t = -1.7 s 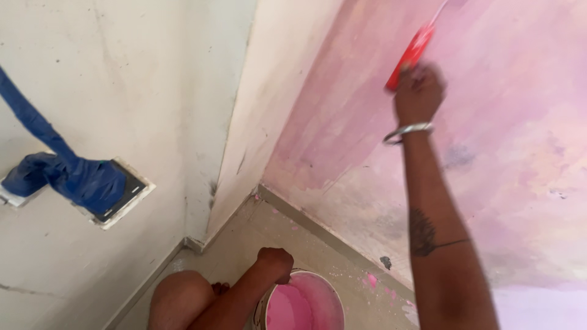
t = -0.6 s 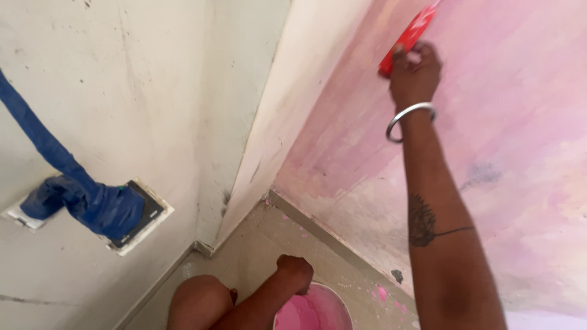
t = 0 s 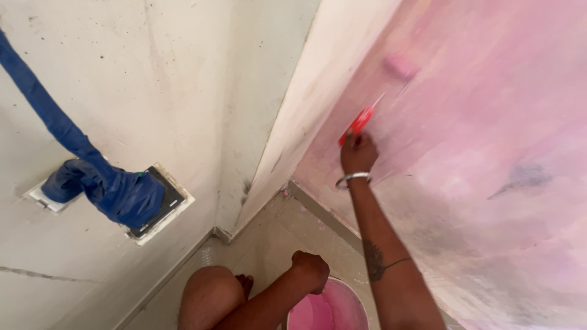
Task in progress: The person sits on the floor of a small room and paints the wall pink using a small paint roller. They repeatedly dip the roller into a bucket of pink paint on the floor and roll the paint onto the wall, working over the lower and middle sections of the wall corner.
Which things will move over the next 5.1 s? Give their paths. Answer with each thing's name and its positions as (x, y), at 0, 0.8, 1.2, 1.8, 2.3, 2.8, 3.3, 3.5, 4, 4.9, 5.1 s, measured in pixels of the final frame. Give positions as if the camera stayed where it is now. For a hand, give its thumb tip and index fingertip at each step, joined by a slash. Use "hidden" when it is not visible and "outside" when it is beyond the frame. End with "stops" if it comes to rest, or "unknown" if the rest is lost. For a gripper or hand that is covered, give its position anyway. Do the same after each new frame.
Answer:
small paint roller with red handle: (368, 113) (362, 108) (411, 18) (396, 128) (383, 134) (349, 166) (377, 96) (350, 119) (315, 180) (323, 182) (333, 162)
left hand: (311, 290)/(311, 281) (314, 288)/(315, 278) (311, 288)/(311, 281) (312, 292)/(312, 283) (318, 293)/(316, 280) (317, 300)/(315, 290) (320, 326)/(318, 315) outside/(317, 320) outside outside outside/(311, 321)
right hand: (348, 127)/(352, 139) (344, 126)/(346, 136) (431, 2)/(429, 26) (385, 147)/(384, 152) (370, 148)/(371, 148) (339, 177)/(340, 179) (356, 114)/(353, 112) (336, 134)/(338, 128) (306, 189)/(307, 191) (315, 183)/(316, 187) (325, 166)/(323, 172)

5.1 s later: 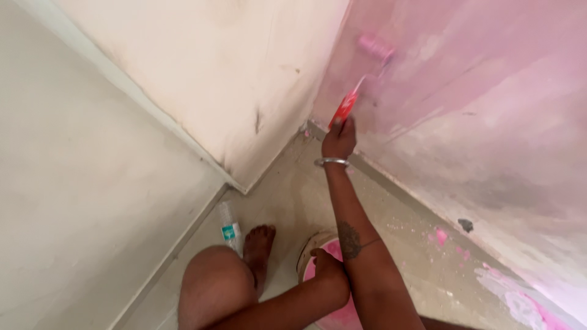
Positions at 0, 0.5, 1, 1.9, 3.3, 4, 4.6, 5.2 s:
small paint roller with red handle: (351, 98) (349, 121) (369, 116) (430, 51) (448, 37) (426, 55) (375, 105) outside
left hand: (328, 297)/(332, 277) (326, 312)/(323, 293) (338, 296)/(334, 278) (346, 277)/(349, 263) (350, 279)/(352, 265) (353, 278)/(356, 264) (348, 277)/(350, 260) (342, 227)/(331, 215)
right hand: (339, 106)/(339, 113) (339, 130)/(335, 136) (356, 125)/(353, 129) (401, 76)/(388, 79) (422, 70)/(409, 83) (404, 86)/(395, 95) (360, 114)/(360, 124) outside

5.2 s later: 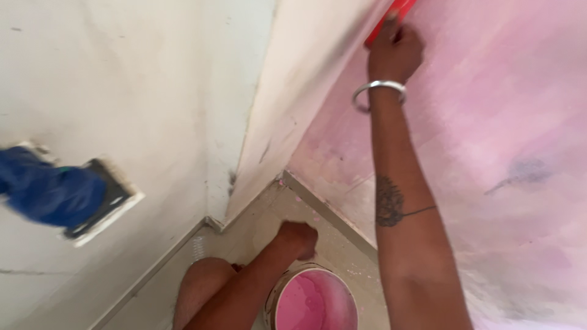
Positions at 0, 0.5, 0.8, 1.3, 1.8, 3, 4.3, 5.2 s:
small paint roller with red handle: (402, 6) (325, 149) (308, 177) (349, 130) (384, 258) (381, 275) hidden (335, 324)
left hand: (313, 254)/(304, 244) (304, 261)/(295, 252) (303, 283)/(289, 275) (305, 266)/(290, 254) (361, 209)/(359, 201) (306, 217)/(295, 201) (287, 250)/(280, 232) (286, 259)/(281, 240)
right hand: (394, 9)/(382, 38) (312, 155)/(314, 167) (296, 174)/(299, 182) (344, 150)/(346, 147) (379, 280)/(389, 284) (381, 297)/(391, 307) (319, 306)/(317, 303) outside

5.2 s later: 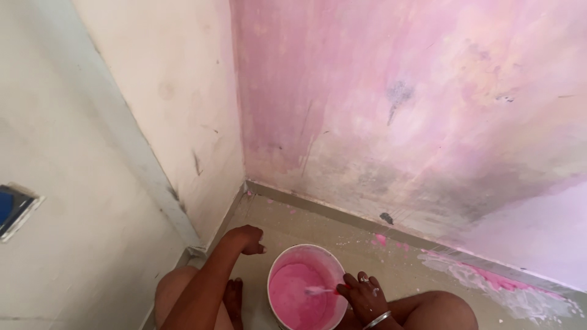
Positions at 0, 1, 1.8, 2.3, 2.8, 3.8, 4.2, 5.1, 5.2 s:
small paint roller with red handle: (328, 291) (334, 289) (332, 301) (338, 303) (337, 256) outside (379, 43) outside outside
left hand: (265, 253)/(257, 240) (326, 194)/(301, 133) (258, 251)/(250, 235) (259, 258)/(252, 240) (255, 260)/(249, 243) (266, 255)/(257, 241) stops
right hand: (352, 297)/(344, 293) (348, 290)/(341, 282) (335, 305)/(334, 297) (351, 303)/(342, 297) (350, 268)/(344, 263) (389, 36)/(409, 9) (369, 72)/(391, 50) (394, 12)/outside (403, 13)/outside

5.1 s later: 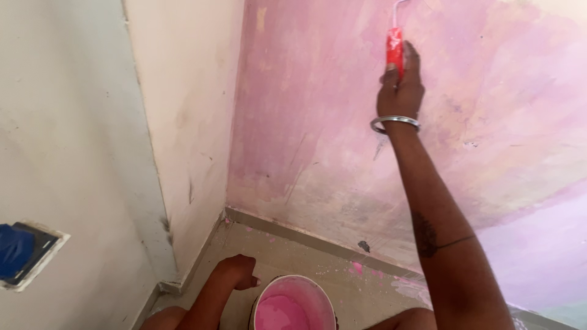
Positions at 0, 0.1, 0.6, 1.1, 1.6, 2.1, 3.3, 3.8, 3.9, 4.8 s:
small paint roller with red handle: (395, 34) (404, 39) (416, 53) (391, 116) (412, 74) (395, 104) (344, 136) (337, 48) (323, 98) (323, 165)
right hand: (394, 67)/(406, 43) (401, 69)/(414, 48) (411, 84)/(425, 63) (386, 142)/(399, 125) (405, 103)/(421, 85) (386, 127)/(402, 112) (338, 157)/(353, 138) (328, 79)/(350, 56) (317, 118)/(336, 96) (318, 184)/(332, 166)

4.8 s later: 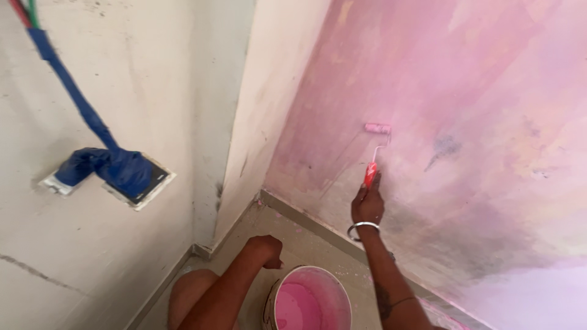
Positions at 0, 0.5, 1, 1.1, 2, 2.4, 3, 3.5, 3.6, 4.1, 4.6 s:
small paint roller with red handle: (372, 166) (442, 38) (397, 152) (388, 168) (366, 183) (355, 191) (357, 181) (376, 172) (403, 144) (367, 200) (384, 190)
right hand: (364, 184)/(381, 169) (419, 66)/(449, 49) (385, 172)/(407, 156) (377, 186)/(397, 173) (354, 199)/(374, 189) (344, 208)/(363, 196) (348, 197)/(366, 184) (364, 186)/(383, 176) (388, 163)/(406, 153) (357, 213)/(373, 205) (374, 204)/(389, 197)

